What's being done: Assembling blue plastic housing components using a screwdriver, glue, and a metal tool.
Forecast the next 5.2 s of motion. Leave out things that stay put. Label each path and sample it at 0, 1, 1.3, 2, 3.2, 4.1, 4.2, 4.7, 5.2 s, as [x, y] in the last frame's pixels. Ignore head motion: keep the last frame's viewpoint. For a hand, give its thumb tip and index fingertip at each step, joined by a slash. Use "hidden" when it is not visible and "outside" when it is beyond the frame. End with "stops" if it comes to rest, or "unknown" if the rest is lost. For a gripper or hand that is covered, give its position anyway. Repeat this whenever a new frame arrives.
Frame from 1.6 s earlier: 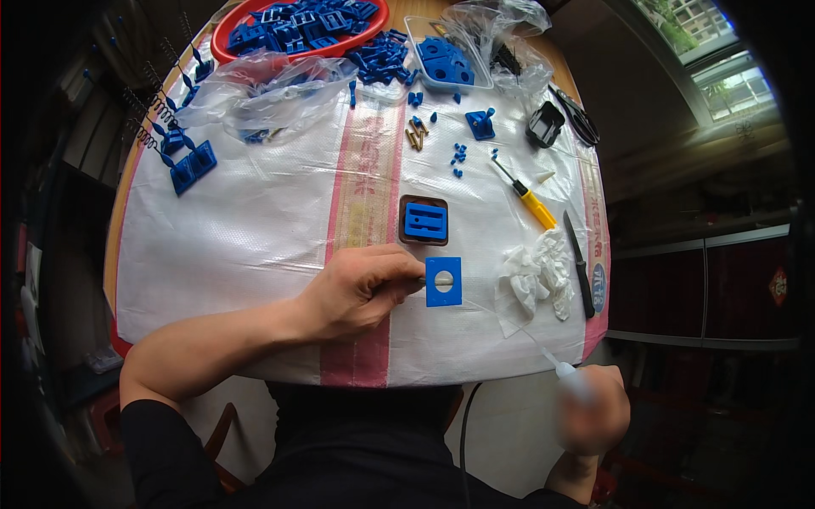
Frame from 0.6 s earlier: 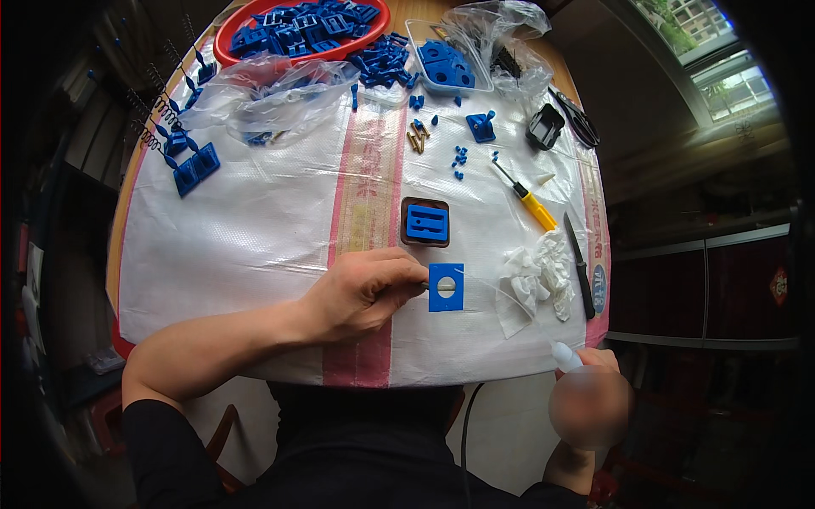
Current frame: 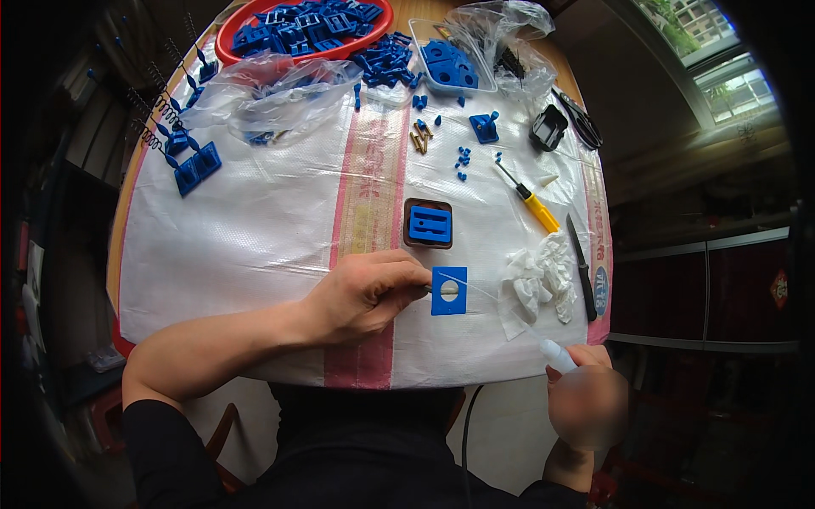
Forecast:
blue plate with round hole: [450, 290] [446, 287] [445, 287] [444, 286] [433, 287] [434, 282] [433, 280] [400, 200] [399, 200]
metal hex key: [438, 291] [436, 287] [435, 286] [434, 285] [425, 288] [425, 283] [424, 281] [391, 227] [389, 228]
white glue bottle with thin nozzle: [559, 359] [568, 378] [570, 384] [599, 330] [577, 186] [572, 182] stops

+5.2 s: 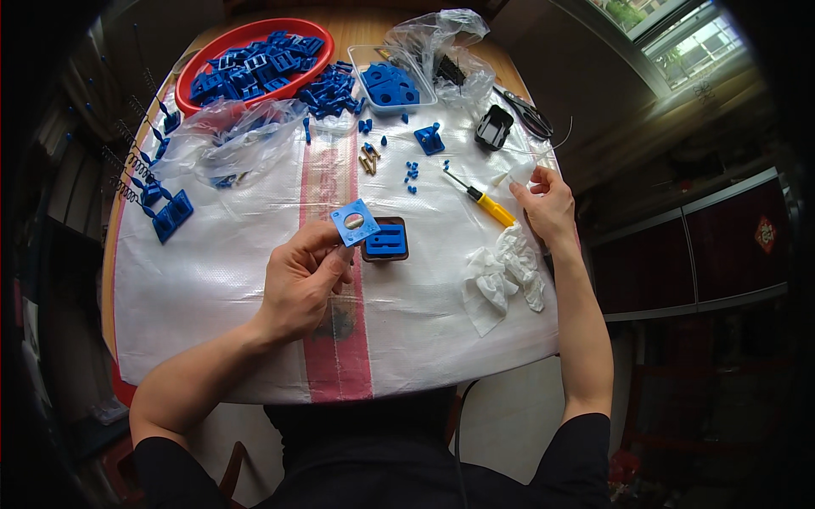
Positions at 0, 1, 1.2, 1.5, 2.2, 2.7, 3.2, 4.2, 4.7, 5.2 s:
blue plate with round hole: [354, 221] [341, 197] [368, 214] [386, 206] [427, 221] [444, 172] [425, 186] [401, 235] [393, 244] [390, 245]
metal hex key: [349, 248] [338, 239] [376, 259] [413, 253] [450, 269] [480, 198] [454, 208] [421, 251] [410, 262] [406, 264]
left hand: [348, 250]/[361, 236] [339, 235]/[355, 223] [374, 251]/[388, 240] [397, 251]/[417, 237] [426, 256]/[463, 252] [361, 294]/[361, 238] [378, 269]/[382, 221] [383, 270]/[383, 229] [385, 277]/[384, 231] [381, 277]/[384, 231]
right hand: [515, 184]/[533, 174] [541, 184]/[551, 175] [413, 281]/[423, 256] [416, 289]/[425, 263] [435, 292]/[458, 273] [472, 210]/[484, 187] [445, 218]/[458, 195] [422, 264]/[418, 231] [413, 272]/[407, 248] [408, 275]/[404, 252]

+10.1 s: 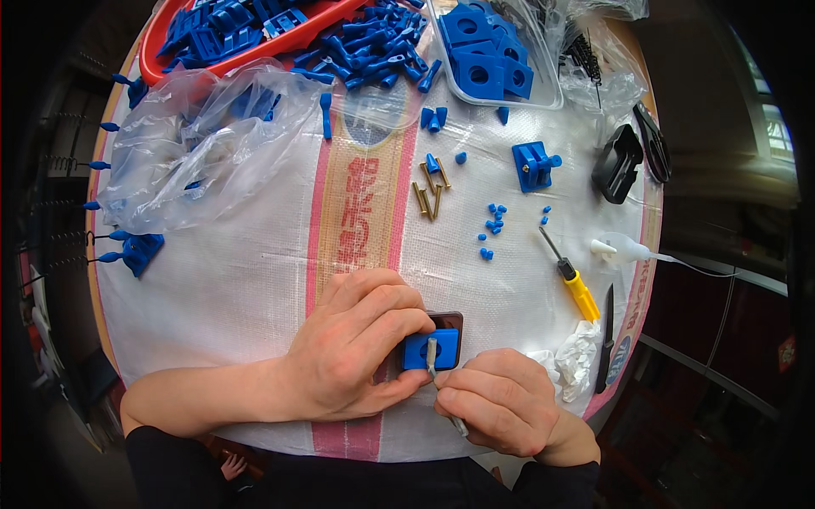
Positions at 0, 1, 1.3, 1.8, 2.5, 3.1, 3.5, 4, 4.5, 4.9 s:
blue plate with round hole: [430, 350] [431, 350] [432, 350] [432, 350] [431, 349] [433, 349] [435, 347] [441, 345] [450, 348] [438, 355]
metal hex key: [441, 392] [443, 390] [441, 390] [443, 390] [444, 389] [447, 387] [458, 378] [478, 369] [474, 388] [452, 408]
right hand: [448, 401]/[442, 388] [448, 401]/[443, 388] [446, 402]/[442, 388] [448, 400]/[443, 387] [446, 398]/[444, 385] [445, 393]/[447, 384] [450, 381]/[458, 376] [468, 366]/[476, 362] [468, 381]/[479, 398] [453, 397]/[462, 427]

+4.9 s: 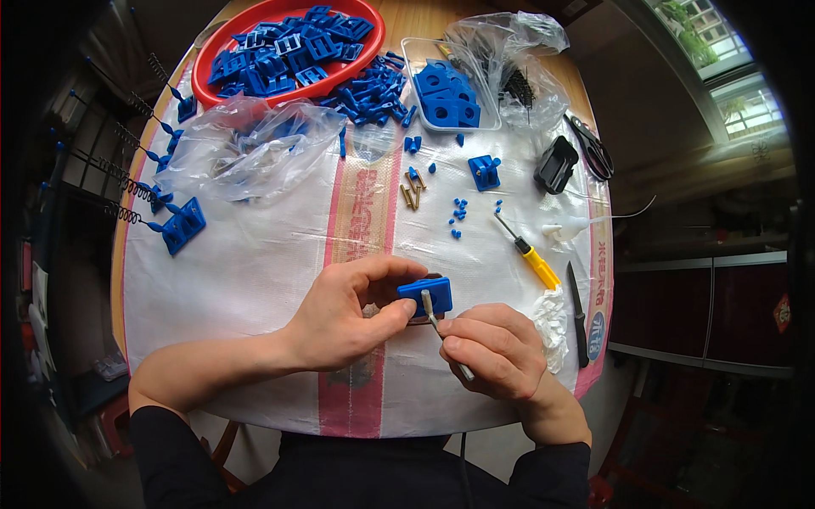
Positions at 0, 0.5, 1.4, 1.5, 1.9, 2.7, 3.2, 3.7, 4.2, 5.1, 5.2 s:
blue plate with round hole: [425, 298] [422, 294] [407, 271] [410, 276] [422, 302] [413, 307] [406, 295] [415, 304] [399, 308] [410, 322] [411, 321]
metal hex key: [441, 336] [438, 336] [490, 282] [488, 293] hidden hidden [503, 318] stops
left hand: [407, 309]/[423, 273] [411, 306]/[429, 275] [400, 277]/[412, 257] [403, 283]/[417, 261] [409, 307]/[419, 270] [394, 299]/[403, 278] [387, 299]/[384, 287] [393, 316]/[396, 306] [388, 297]/[392, 285] [385, 296]/[402, 303] [382, 294]/[405, 298]
right hand: [442, 339]/[450, 341] [442, 337]/[448, 339] [505, 282]/[497, 272] [504, 288]/[497, 280] [455, 300]/[453, 281] [433, 299]/[429, 305] [430, 302]/[427, 296] [438, 294]/[432, 289] [431, 306]/[423, 297] stops

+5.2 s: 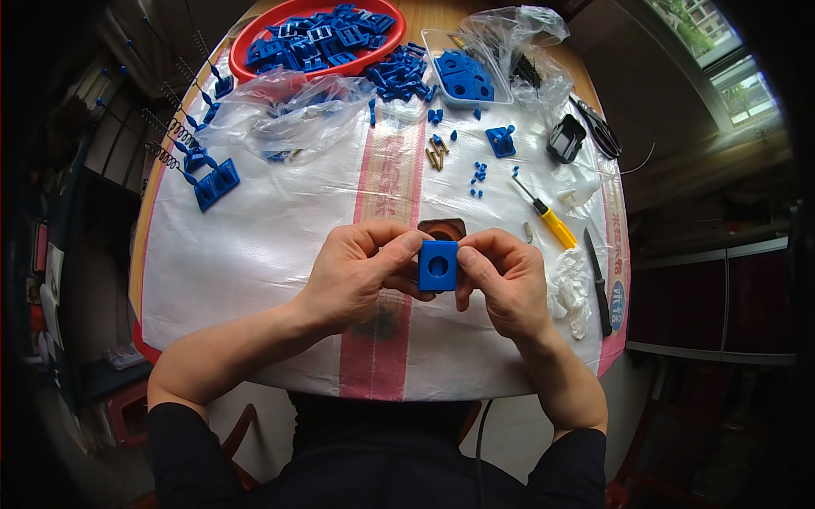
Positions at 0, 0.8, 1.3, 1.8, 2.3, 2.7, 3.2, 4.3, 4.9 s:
blue plate with round hole: [438, 266] [435, 257] [432, 257] [434, 245] [434, 249] [435, 258] [437, 261] [389, 197] [382, 193]
left hand: [411, 234]/[432, 244] [422, 256]/[438, 237] [417, 249]/[430, 239] [417, 239]/[429, 228] [421, 262]/[428, 231] [423, 266]/[430, 234] [427, 273]/[421, 258] [389, 193]/[397, 190] [390, 190]/[403, 178]
right hand: [461, 250]/[450, 252] [457, 256]/[451, 248] [453, 250]/[448, 252] [450, 260]/[448, 274] [444, 264]/[446, 278] [452, 270]/[453, 284] [465, 249]/[458, 263] [429, 278]/[459, 209] [442, 269]/[472, 203]

